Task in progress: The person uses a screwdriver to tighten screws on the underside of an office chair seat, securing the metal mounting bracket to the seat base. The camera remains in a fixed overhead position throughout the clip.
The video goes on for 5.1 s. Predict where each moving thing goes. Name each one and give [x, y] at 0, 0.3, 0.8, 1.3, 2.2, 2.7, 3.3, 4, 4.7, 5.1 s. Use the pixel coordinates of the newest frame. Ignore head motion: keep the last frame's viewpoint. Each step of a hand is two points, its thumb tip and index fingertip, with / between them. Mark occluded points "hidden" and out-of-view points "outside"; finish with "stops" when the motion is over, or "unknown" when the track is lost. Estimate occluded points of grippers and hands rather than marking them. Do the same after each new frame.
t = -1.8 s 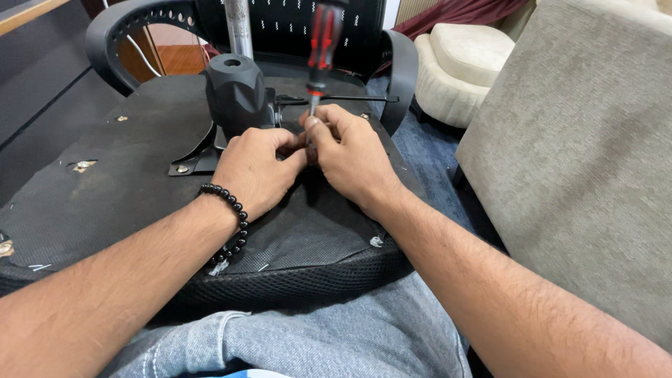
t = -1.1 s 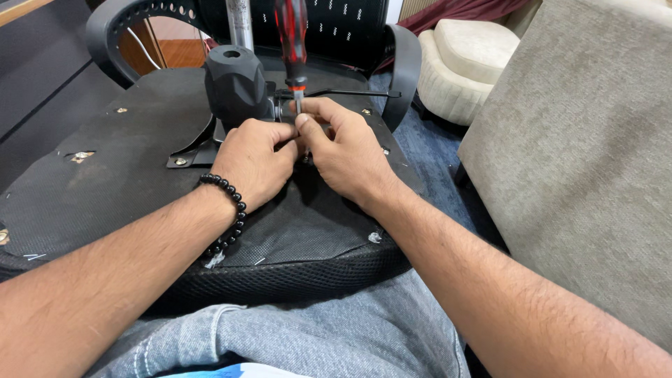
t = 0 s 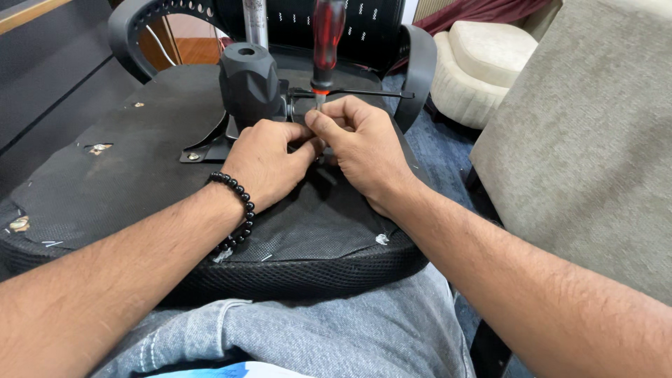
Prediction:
right hand: [312, 116]/[312, 123] [313, 116]/[306, 115] [307, 116]/[312, 116] [311, 110]/[326, 122] [310, 112]/[327, 118] [312, 115]/[318, 129] [311, 110]/[314, 117] [310, 109]/[306, 119] [312, 114]/[315, 107] [312, 117]/[306, 117]

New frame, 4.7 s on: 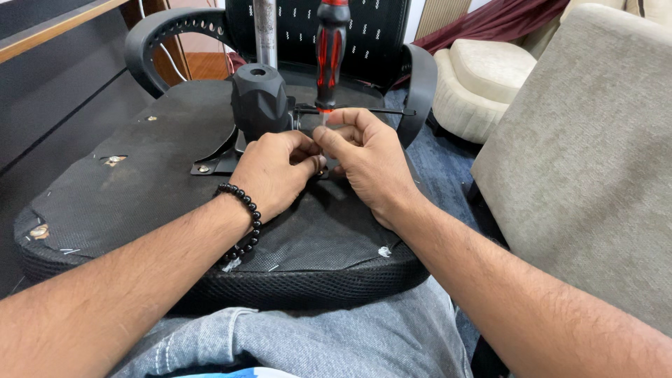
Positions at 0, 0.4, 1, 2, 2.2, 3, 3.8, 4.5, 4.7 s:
right hand: [322, 132]/[324, 125] [322, 135]/[316, 134] [319, 130]/[309, 129] [322, 130]/[325, 137] [319, 128]/[308, 130] [318, 130]/[321, 129] [328, 127]/[314, 130] [322, 132]/[330, 127] [323, 131]/[318, 133]

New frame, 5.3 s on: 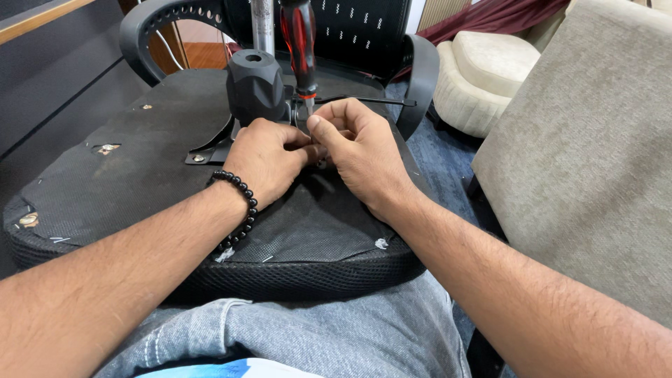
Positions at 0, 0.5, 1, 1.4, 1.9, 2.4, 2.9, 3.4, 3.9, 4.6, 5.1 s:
red and black screwdriver: [306, 78] [334, 77] [333, 78] [344, 73] [334, 76] [326, 83] [342, 82] [348, 84] [340, 82] [332, 79] [337, 80]
right hand: [313, 121]/[314, 121] [318, 119]/[307, 114] [316, 123]/[308, 120] [320, 122]/[322, 130] [320, 124]/[314, 128] [312, 130]/[319, 137] [317, 117]/[321, 130] [319, 117]/[336, 128] [321, 115]/[320, 133] [318, 121]/[319, 130] [318, 116]/[322, 126]

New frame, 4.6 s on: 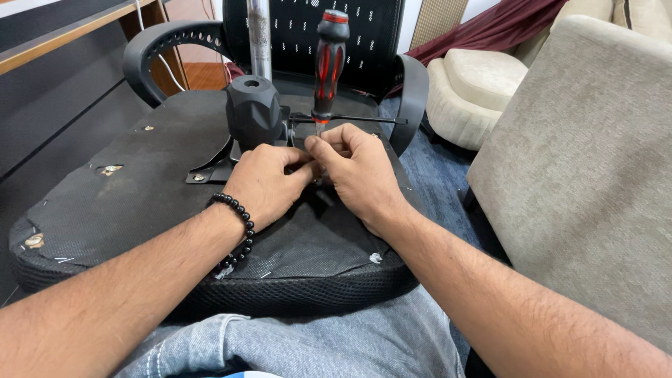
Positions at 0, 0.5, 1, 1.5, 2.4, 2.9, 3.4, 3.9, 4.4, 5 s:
red and black screwdriver: [323, 102] [329, 103] [318, 102] [314, 103] [327, 106] [322, 103] [335, 109] [329, 105] stops

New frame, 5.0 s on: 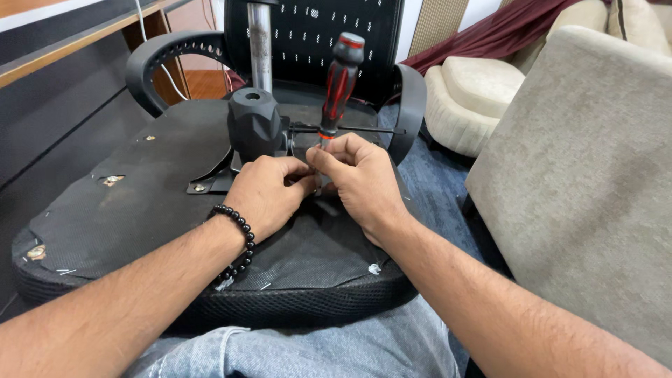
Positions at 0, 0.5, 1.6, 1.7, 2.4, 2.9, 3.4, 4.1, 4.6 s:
left hand: [317, 179]/[314, 175] [313, 182]/[314, 177] [316, 176]/[312, 179] [316, 178]/[314, 177] [318, 183]/[313, 176] [316, 183]/[313, 179] [311, 185]/[311, 177] [314, 184]/[312, 182] [311, 186]/[310, 187]
right hand: [314, 154]/[316, 162] [320, 151]/[308, 146] [316, 159]/[318, 161] [318, 158]/[315, 159] [320, 151]/[309, 156] [316, 150]/[314, 158] [320, 152]/[308, 149] [310, 156]/[320, 162] [313, 155]/[307, 159]

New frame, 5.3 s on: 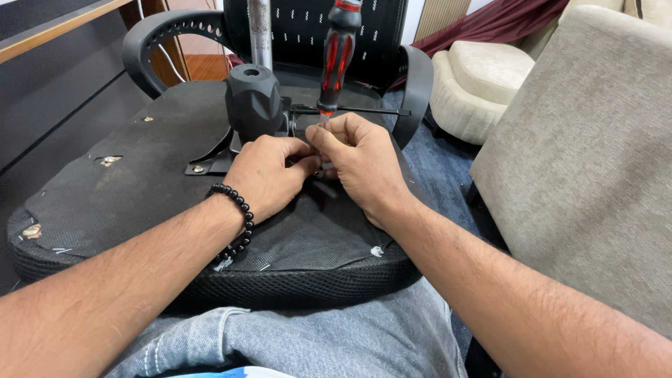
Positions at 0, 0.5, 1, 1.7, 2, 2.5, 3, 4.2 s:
right hand: [311, 128]/[315, 143] [318, 129]/[314, 133] [313, 132]/[305, 125] [316, 129]/[305, 131] [311, 129]/[315, 138] [312, 131]/[313, 141] [316, 131]/[309, 139] [315, 130]/[322, 141]

